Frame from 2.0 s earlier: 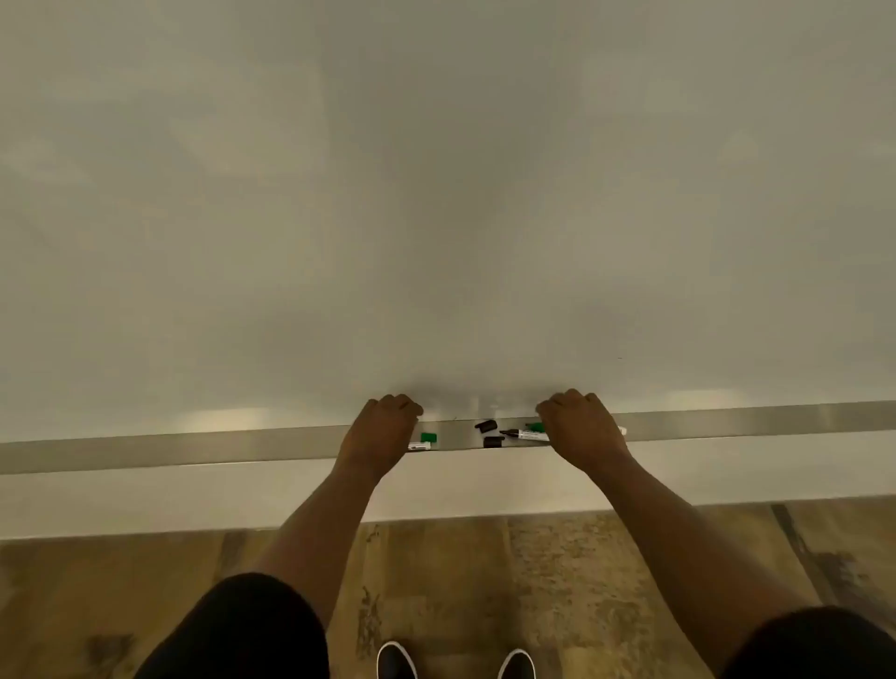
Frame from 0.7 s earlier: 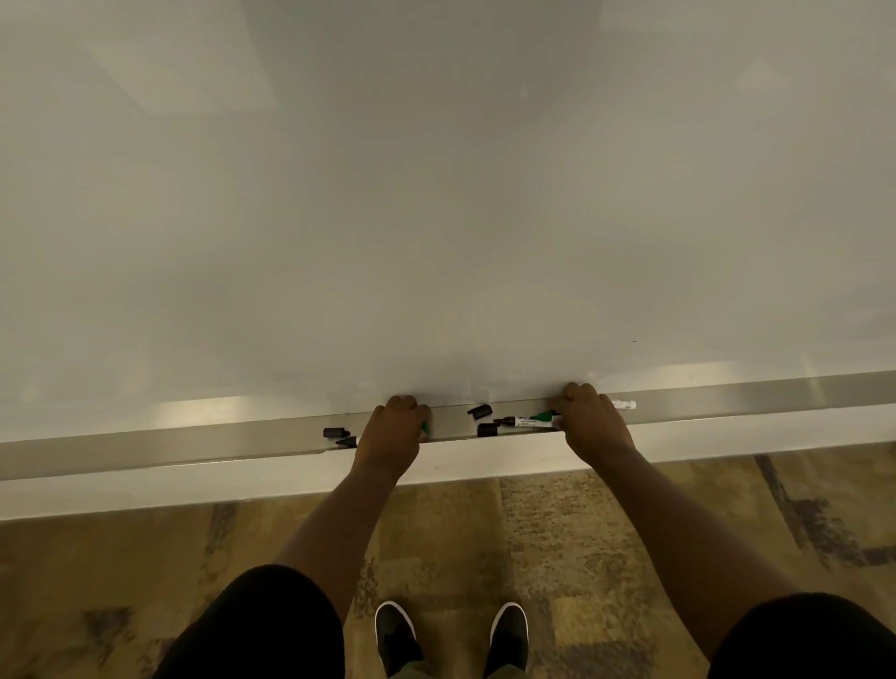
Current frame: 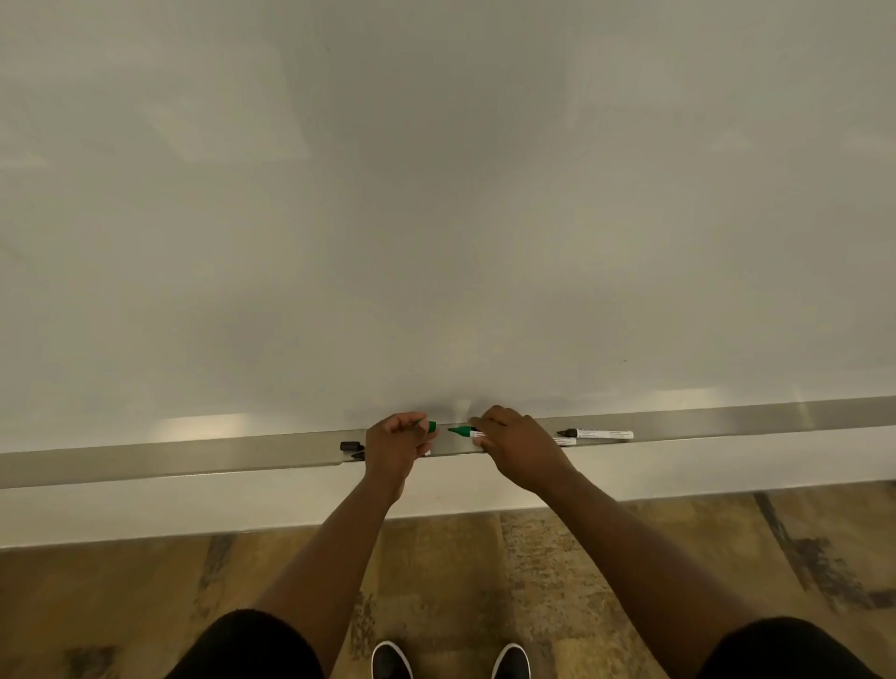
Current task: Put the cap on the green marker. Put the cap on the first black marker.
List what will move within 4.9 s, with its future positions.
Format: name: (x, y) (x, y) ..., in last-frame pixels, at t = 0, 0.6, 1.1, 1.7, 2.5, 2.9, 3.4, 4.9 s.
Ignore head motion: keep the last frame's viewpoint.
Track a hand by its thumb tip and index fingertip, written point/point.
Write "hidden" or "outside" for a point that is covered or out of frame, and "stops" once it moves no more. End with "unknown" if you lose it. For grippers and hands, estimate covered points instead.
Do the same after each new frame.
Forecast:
green marker: (479, 433) (460, 441) (438, 436) (436, 432) (410, 439) (432, 448) stops
green marker cap: (430, 426) (434, 434) (420, 433) (419, 432) (398, 440) (399, 449) stops
black marker with white barrel: (360, 455) (360, 455) (360, 455) (360, 455) (360, 455) (352, 441) (427, 425) (469, 428)
black marker cap: (351, 447) (351, 447) (351, 447) (351, 447) (345, 447) (341, 447) (394, 428) (438, 418)
left hand: (426, 427)/(426, 420) (424, 434)/(424, 429) (404, 434)/(413, 435) (406, 436)/(416, 438) (328, 454)/(344, 454) (333, 455)/(343, 437) (386, 438)/(400, 421) (419, 425)/(437, 427)
right hand: (483, 439)/(473, 418) (454, 445)/(446, 427) (438, 435)/(437, 426) (445, 436)/(438, 430) (423, 445)/(413, 435) (404, 453)/(404, 439) (474, 437)/(460, 423) (478, 418)/(484, 440)

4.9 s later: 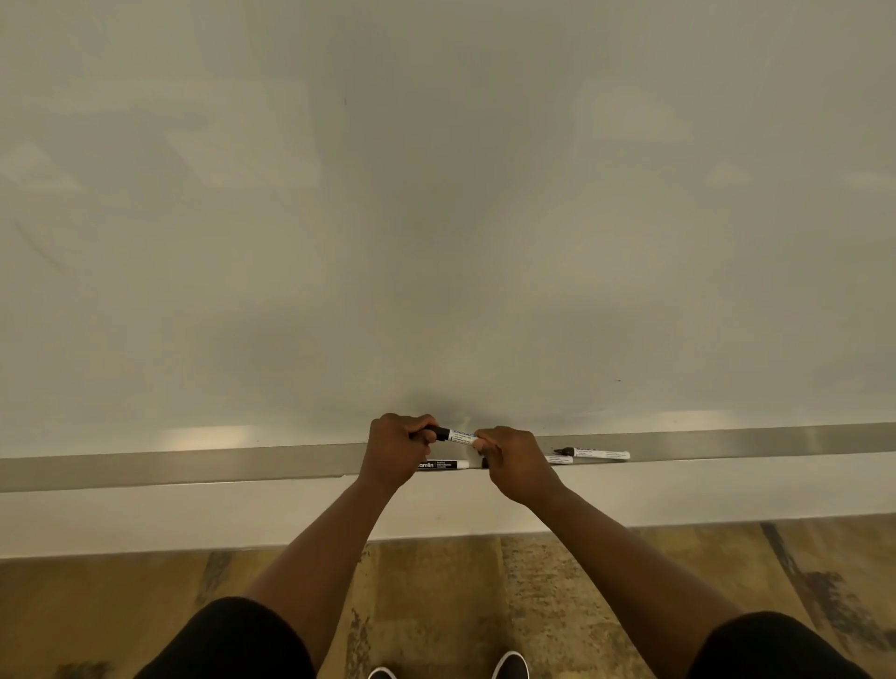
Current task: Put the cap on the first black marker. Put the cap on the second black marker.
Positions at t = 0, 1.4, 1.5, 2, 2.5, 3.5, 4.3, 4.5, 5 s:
black marker with white barrel: (465, 438) (435, 450) stops
black marker with white barrel: (557, 459) (557, 459) (533, 459) (549, 457) (550, 446) (500, 440) (478, 437) (482, 445) (513, 457)
black marker cap: (438, 433) (388, 456) stops
black marker cap: hidden hidden hidden hidden (493, 446) (458, 434) (450, 430) (456, 446) (484, 462)
left hand: (419, 437)/(436, 440) (479, 458)/(489, 457) (488, 458)/(496, 457) (486, 462)/(500, 462) (491, 448)/(495, 446) (451, 429)/(460, 427) (441, 430)/(454, 433) (452, 448)/(463, 447) (456, 450)/(466, 441)
right hand: (475, 431)/(481, 453) (555, 455)/(547, 454) (555, 455)/(547, 454) (569, 460)/(559, 451) (575, 457)/(561, 444) (515, 436)/(508, 445) (486, 432)/(489, 452) (490, 434)/(497, 455) (531, 457)/(519, 451)

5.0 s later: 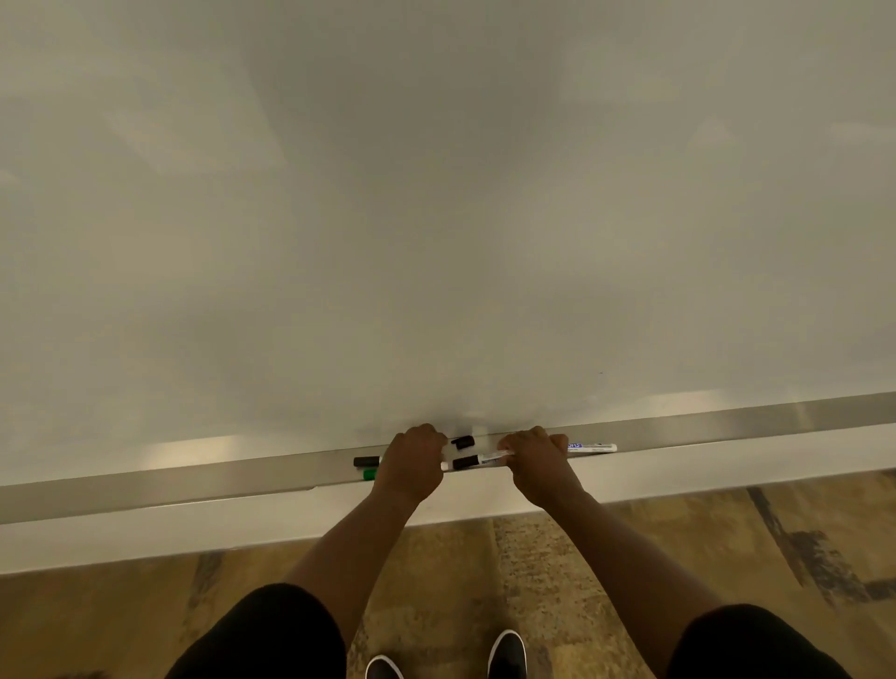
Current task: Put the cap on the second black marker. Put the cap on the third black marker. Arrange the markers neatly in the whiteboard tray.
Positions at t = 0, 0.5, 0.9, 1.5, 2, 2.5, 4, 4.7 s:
black marker with white barrel: (584, 448) (584, 448) (565, 450) (531, 431) (474, 435) (444, 436) (500, 443) (491, 449)
black marker cap: (463, 442) (457, 441) (452, 440) (444, 439) (416, 430) (408, 428) (475, 445) (474, 450)
left hand: (432, 456)/(443, 445) (462, 454)/(471, 450) (458, 475)/(465, 468) (450, 444)/(443, 436) (403, 435)/(409, 433) (395, 435)/(397, 422) (386, 458)/(394, 445) (361, 467)/(359, 455)
right hand: (513, 457)/(500, 450) (545, 451)/(531, 443) (597, 448)/(575, 440) (549, 439)/(538, 433) (475, 443)/(469, 436) (440, 443)/(438, 439) (524, 452)/(504, 439) (506, 451)/(491, 443)

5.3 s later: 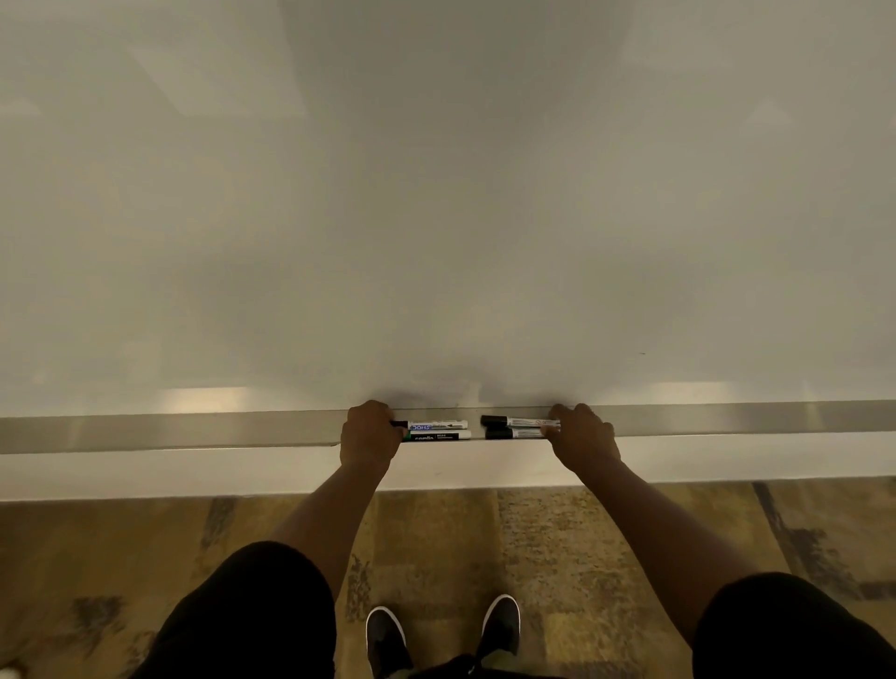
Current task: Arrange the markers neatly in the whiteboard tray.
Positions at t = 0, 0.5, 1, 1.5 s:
green marker: (433, 435) (440, 434) (447, 435) (451, 436)
black marker with white barrel: (430, 424) (438, 424) (447, 425) (449, 427)
left hand: (408, 432)/(398, 430) (410, 427)/(402, 427) (419, 432)/(433, 425) (432, 428)/(438, 414)
right hand: (545, 425)/(555, 418) (540, 428)/(550, 418) (532, 427)/(522, 415) (533, 425)/(525, 410)

